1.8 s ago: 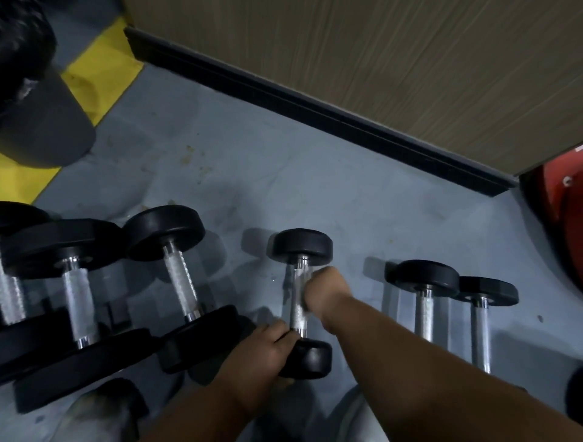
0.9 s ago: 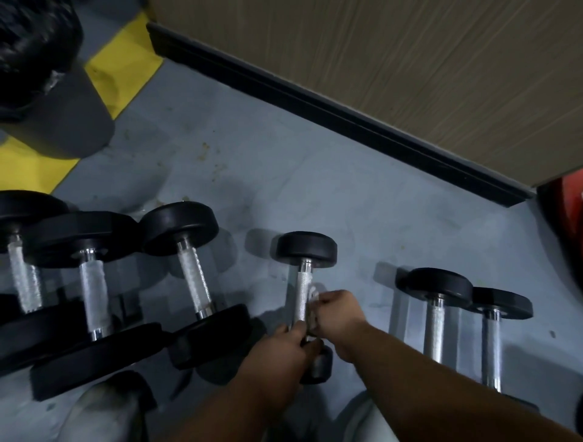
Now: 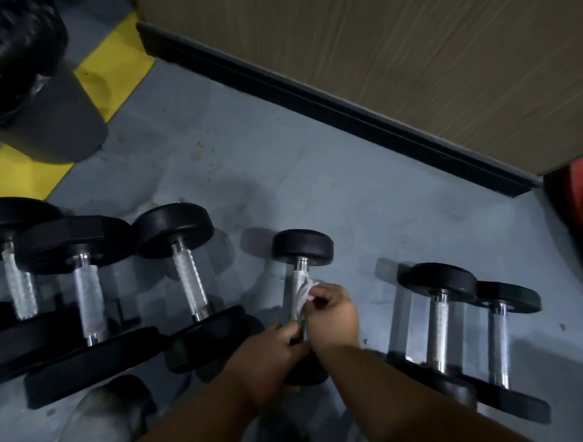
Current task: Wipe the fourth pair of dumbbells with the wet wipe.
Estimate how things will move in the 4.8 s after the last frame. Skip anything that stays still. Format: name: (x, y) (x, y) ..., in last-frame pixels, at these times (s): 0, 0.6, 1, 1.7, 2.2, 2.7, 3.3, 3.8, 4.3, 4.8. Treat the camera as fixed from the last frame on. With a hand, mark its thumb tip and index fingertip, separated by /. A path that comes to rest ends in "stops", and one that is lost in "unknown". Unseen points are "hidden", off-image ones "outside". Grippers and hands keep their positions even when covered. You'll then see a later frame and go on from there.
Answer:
white wet wipe: (305, 291) (295, 278) (293, 281) (295, 292) (297, 308) (308, 278) (318, 296) (310, 279) (310, 282) (292, 303)
small round black dumbbell: (301, 299) (299, 300) (300, 300) (303, 301) (312, 302) (315, 303) (329, 303) (317, 302) (315, 303) (305, 301)
left hand: (299, 388)/(320, 342) (294, 391)/(319, 342) (301, 386)/(321, 341) (299, 383)/(327, 338) (295, 400)/(319, 345) (306, 382)/(323, 327) (314, 365)/(319, 339) (291, 369)/(302, 337) (302, 397)/(307, 350) (284, 372)/(295, 334)
right hand: (310, 303)/(307, 294) (308, 289)/(296, 275) (313, 291)/(298, 276) (309, 322)/(292, 312) (319, 321)/(298, 319) (335, 292)/(303, 285) (333, 315)/(312, 312) (341, 289)/(307, 287) (338, 288)/(305, 287) (316, 324)/(289, 320)

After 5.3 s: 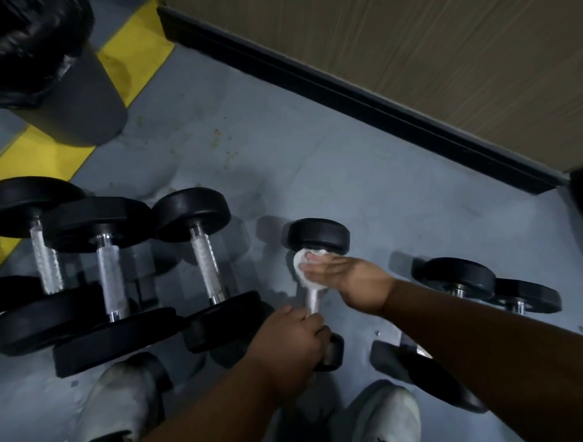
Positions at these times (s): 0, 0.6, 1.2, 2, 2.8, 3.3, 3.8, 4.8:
white wet wipe: (308, 266) (293, 296) (298, 263) (295, 278) (293, 275) (294, 265) (288, 293) (289, 279)
small round black dumbbell: (314, 289) (302, 286) (301, 287) (303, 286) (302, 286) (298, 285) stops
left hand: (304, 388)/(312, 359) (292, 343)/(301, 323) (290, 346)/(302, 317) (306, 376)/(298, 364) (305, 364)/(295, 362) (311, 342)/(310, 326) (280, 393)/(280, 364) (299, 362)/(307, 327)
right hand: (343, 279)/(304, 270) (312, 314)/(289, 310) (327, 276)/(296, 271) (326, 287)/(292, 284) (322, 285)/(290, 284) (322, 280)/(288, 272) (303, 310)/(283, 307) (311, 296)/(285, 295)

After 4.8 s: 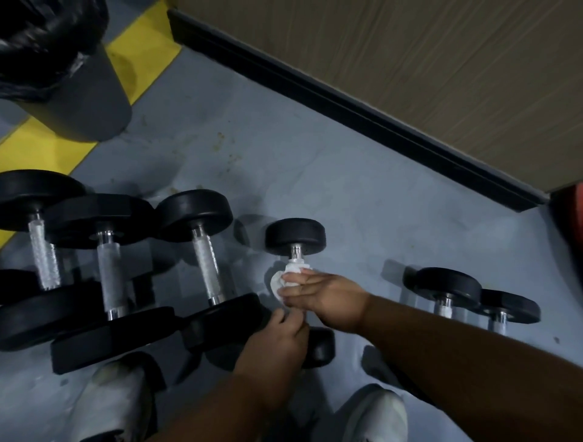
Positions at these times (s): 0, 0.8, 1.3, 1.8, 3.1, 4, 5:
white wet wipe: (288, 283) (284, 290) (278, 274) (278, 281) (268, 277) (274, 305) (269, 273)
small round black dumbbell: (296, 288) (291, 291) (284, 290) (281, 290) (265, 290) (277, 294) (273, 293)
left hand: (296, 364)/(305, 330) (290, 373)/(312, 331) (299, 343)/(304, 323) (291, 371)/(293, 354) (280, 383)/(286, 351) (281, 355)/(285, 349) (297, 371)/(298, 351)
right hand: (309, 299)/(284, 298) (307, 306)/(282, 306) (307, 288)/(275, 286) (298, 302)/(272, 297) (284, 300)/(266, 292) (294, 331)/(264, 314) (295, 299)/(262, 280)

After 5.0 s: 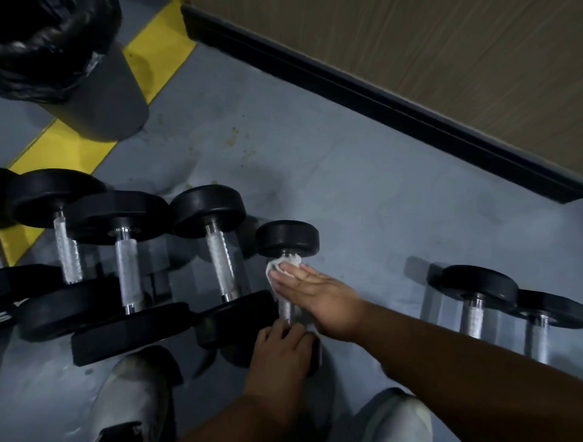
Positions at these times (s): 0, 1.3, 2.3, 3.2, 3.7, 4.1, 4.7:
white wet wipe: (282, 270) (285, 278) (282, 276) (288, 273) (286, 290) (287, 269) (298, 248)
small round black dumbbell: (287, 291) (290, 294) (287, 291) (287, 292) (287, 291) (297, 291) (310, 263)
left hand: (311, 372)/(313, 352) (307, 380)/(310, 373) (312, 376)/(310, 357) (305, 381)/(313, 346) (292, 371)/(301, 329) (312, 343)/(318, 334) (329, 353)/(341, 304)
right hand: (310, 297)/(276, 277) (316, 292)/(281, 270) (314, 299)/(278, 279) (314, 299)/(287, 273) (300, 325)/(280, 310) (310, 286)/(282, 271) (313, 269)/(297, 261)

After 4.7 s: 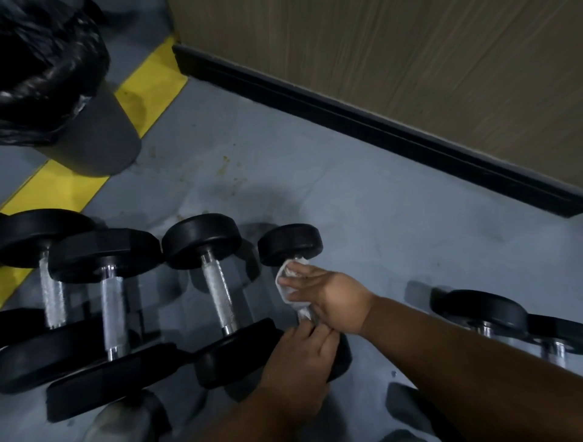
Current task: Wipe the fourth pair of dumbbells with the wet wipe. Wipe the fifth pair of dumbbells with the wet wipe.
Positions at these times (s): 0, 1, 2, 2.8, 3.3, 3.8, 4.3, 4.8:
white wet wipe: (291, 278) (292, 305) (280, 274) (275, 279) (289, 306) (357, 298) outside (545, 361)
small round black dumbbell: (302, 296) (295, 297) (292, 295) (286, 299) stops
small round black dumbbell: (482, 334) (482, 334) (482, 334) (482, 334) (482, 334) (482, 334) (482, 334) (509, 380)
left hand: (326, 395)/(337, 338) (315, 389)/(318, 335) (333, 384)/(328, 358) (338, 377)/(329, 335) (325, 371)/(329, 326) (377, 358)/(383, 314) outside outside/(545, 418)
right hand: (307, 300)/(290, 293) (311, 323)/(288, 317) (305, 287)/(276, 278) (308, 295)/(278, 291) (310, 321)/(287, 319) (375, 304)/(351, 300) outside (580, 386)/(534, 368)

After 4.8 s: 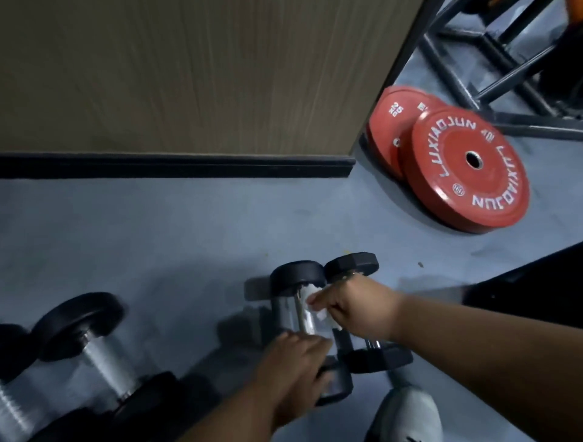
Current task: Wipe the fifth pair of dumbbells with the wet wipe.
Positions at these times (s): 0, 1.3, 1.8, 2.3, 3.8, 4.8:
white wet wipe: (314, 299) (305, 307) (311, 325) (300, 324) (291, 315) (282, 331)
small round black dumbbell: (308, 325) (304, 323) (305, 325) (305, 324) (296, 328) (285, 330)
left hand: (333, 369)/(334, 340) (334, 418)/(334, 363) (336, 411)/(338, 360) (337, 410)/(338, 359) (314, 414)/(316, 364) (292, 414)/(290, 376)
right hand: (335, 305)/(312, 308) (314, 309)/(311, 313) (317, 315)/(316, 316) (312, 315)/(308, 309) (314, 324)/(286, 321) (297, 354)/(277, 349)

